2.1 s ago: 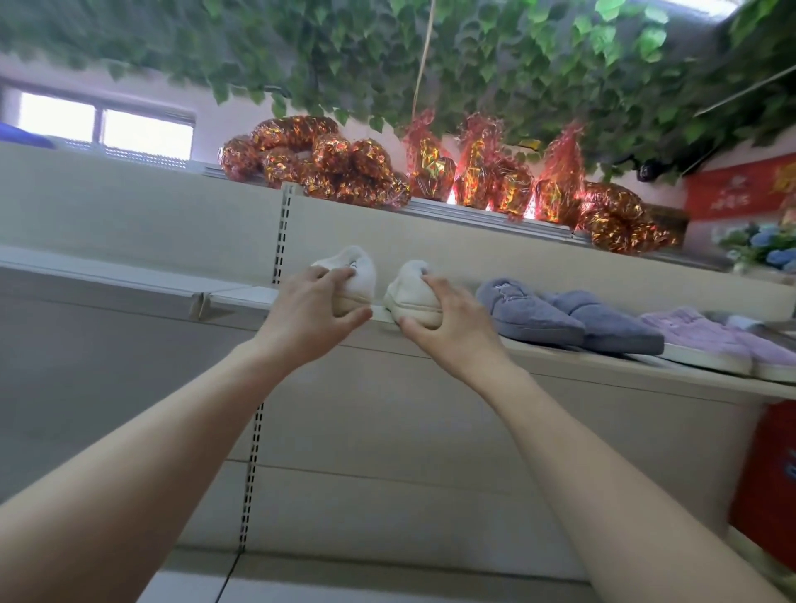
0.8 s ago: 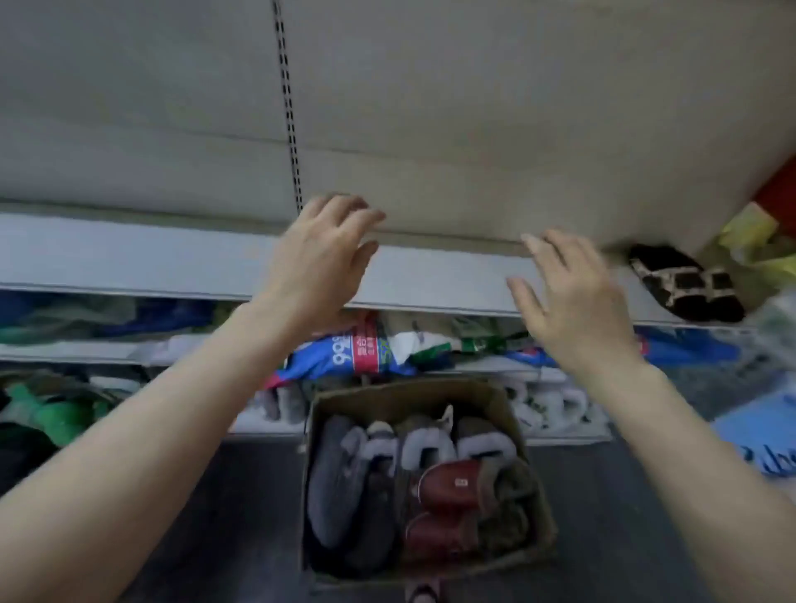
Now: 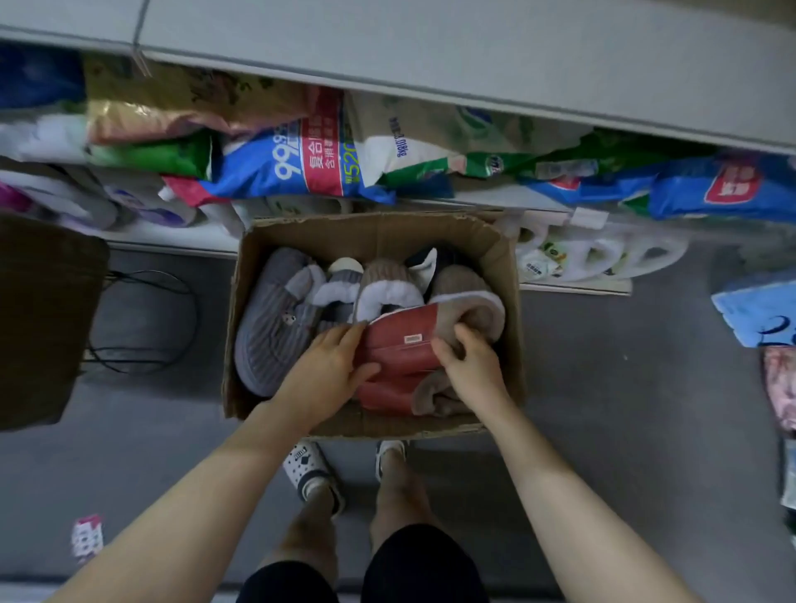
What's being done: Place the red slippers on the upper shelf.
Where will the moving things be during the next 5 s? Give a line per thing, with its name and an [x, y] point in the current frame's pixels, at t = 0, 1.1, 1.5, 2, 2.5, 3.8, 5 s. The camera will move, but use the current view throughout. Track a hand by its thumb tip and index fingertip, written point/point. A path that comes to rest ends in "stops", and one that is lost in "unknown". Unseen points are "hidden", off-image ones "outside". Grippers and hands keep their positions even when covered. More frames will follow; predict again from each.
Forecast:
red fur-lined slipper: [417, 336] [325, 324] [338, 325] [275, 319] hidden hidden hidden
red fur-lined slipper: [410, 393] [404, 299] [393, 302] [374, 283] hidden hidden hidden
left hand: [375, 368]/[363, 322] [316, 345]/[303, 339] [332, 344]/[319, 337] [273, 329]/[254, 308] outside unknown
right hand: [433, 339]/[440, 330] [402, 313]/[408, 282] [383, 336]/[421, 285] [402, 295]/[411, 242] unknown

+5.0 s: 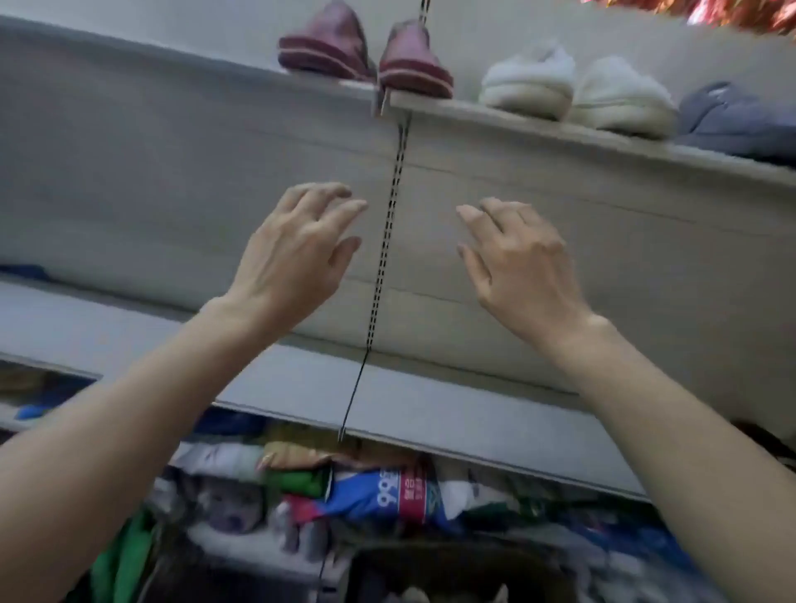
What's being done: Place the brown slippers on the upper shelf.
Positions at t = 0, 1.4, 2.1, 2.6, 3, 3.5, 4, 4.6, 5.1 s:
brown corduroy bear slipper: hidden outside outside outside outside [260, 550] outside outside outside
brown corduroy bear slipper: hidden outside outside outside [523, 601] [406, 510] [138, 138] outside outside
left hand: [353, 235]/[357, 201] outside outside outside outside/[364, 576] [211, 538]/[204, 468] outside outside outside
right hand: [469, 245]/[471, 211] outside outside outside outside/[536, 563] [438, 506]/[440, 459] [242, 180]/[267, 128] outside outside

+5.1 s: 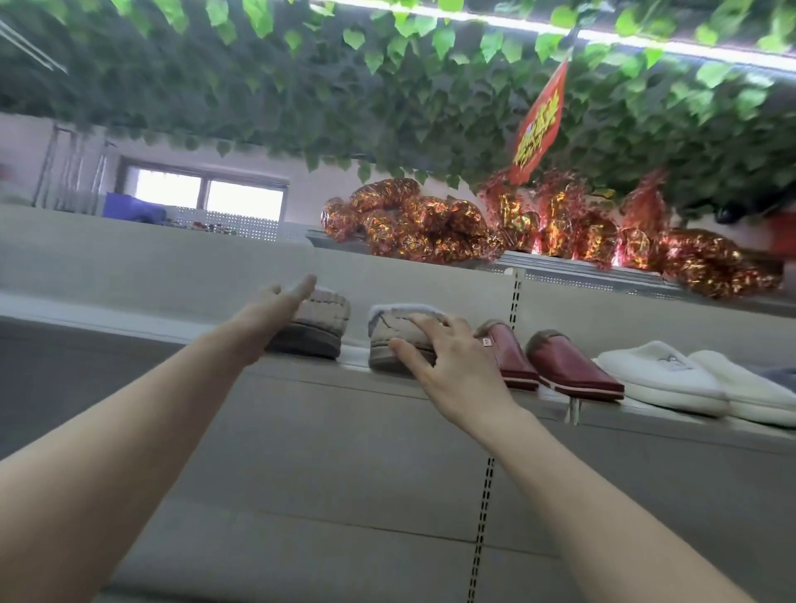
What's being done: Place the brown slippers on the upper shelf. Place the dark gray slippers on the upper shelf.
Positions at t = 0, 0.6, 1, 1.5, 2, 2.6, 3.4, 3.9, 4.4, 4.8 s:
left hand: [317, 277]/[296, 295] [333, 346]/[335, 317] [321, 378]/[327, 346] outside outside outside outside outside outside outside
right hand: [395, 340]/[409, 316] [363, 350]/[382, 328] [387, 379]/[402, 340] outside outside outside outside outside outside outside

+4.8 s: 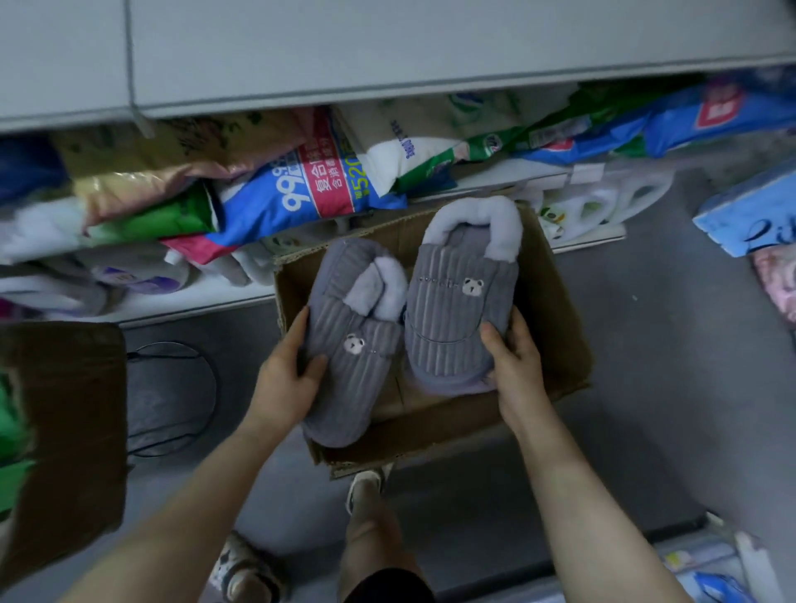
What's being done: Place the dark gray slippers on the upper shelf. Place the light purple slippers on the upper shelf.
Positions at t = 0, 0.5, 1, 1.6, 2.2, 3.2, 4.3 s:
dark gray bear slipper: [352, 342] outside hidden hidden hidden hidden hidden
dark gray bear slipper: [461, 292] [64, 453] hidden hidden hidden hidden hidden
left hand: [324, 356]/[306, 305] outside unknown
right hand: [480, 320]/[503, 297] [174, 471]/[201, 403] unknown

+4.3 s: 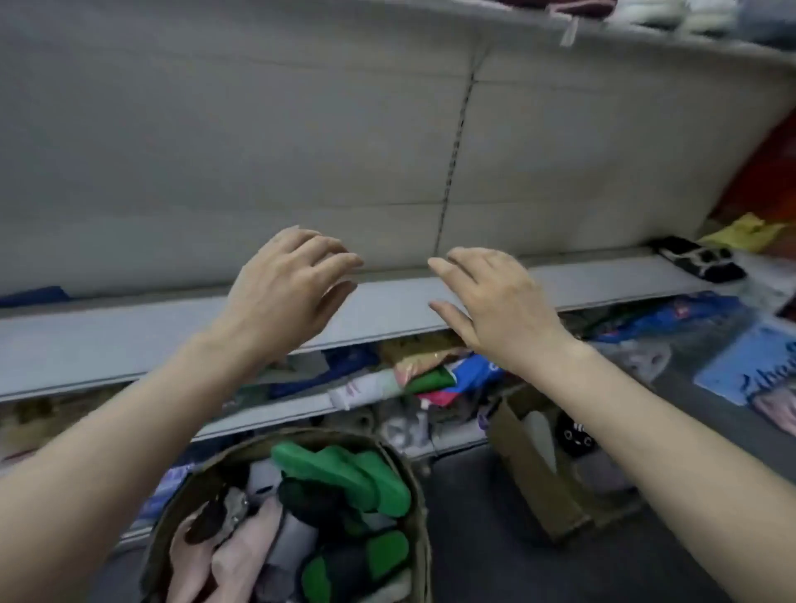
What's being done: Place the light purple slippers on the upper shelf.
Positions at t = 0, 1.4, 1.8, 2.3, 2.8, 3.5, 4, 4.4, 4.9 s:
light purple slipper: [539, 439] [560, 424] [550, 448] [608, 406] [596, 405] [607, 402] [600, 388] [549, 435] [346, 554]
light purple slipper: [602, 472] [615, 491] [633, 484] [603, 425] [603, 429] [621, 421] [601, 393] [531, 403] [376, 414]
left hand: [350, 276]/[352, 260] [572, 442]/[559, 427] [550, 457]/[529, 435] [611, 409]/[594, 407] [592, 407]/[582, 411] [597, 423]/[586, 398] [585, 417]/[567, 388] [527, 472]/[506, 432] [326, 597]/[274, 551]
right hand: [436, 296]/[443, 262] [614, 464]/[623, 456] [649, 445]/[645, 441] [618, 420]/[626, 400] [632, 425]/[637, 423] [652, 411]/[650, 396] [656, 389]/[644, 369] [600, 412]/[583, 383] [440, 440]/[426, 394]

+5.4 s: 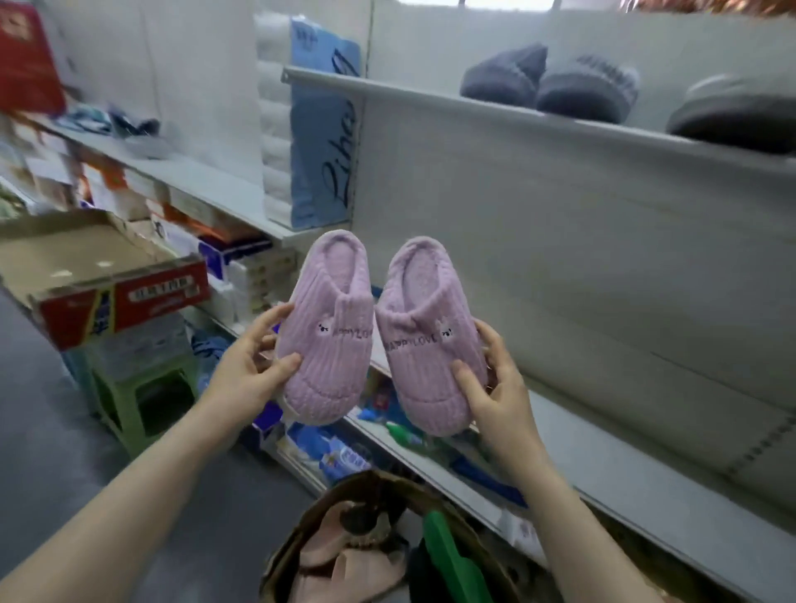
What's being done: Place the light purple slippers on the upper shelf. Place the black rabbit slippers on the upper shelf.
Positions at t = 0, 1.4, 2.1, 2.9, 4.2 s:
light purple slipper: [327, 327] [354, 48] [371, 53] hidden hidden
light purple slipper: [430, 336] [387, 51] [403, 58] hidden hidden
left hand: [300, 354]/[296, 305] [356, 58]/[360, 30] [366, 75]/[374, 51] [408, 347]/[428, 342] outside
right hand: [455, 362]/[467, 320] [374, 57]/[399, 37] [392, 79]/[413, 62] [459, 411]/[490, 396] outside

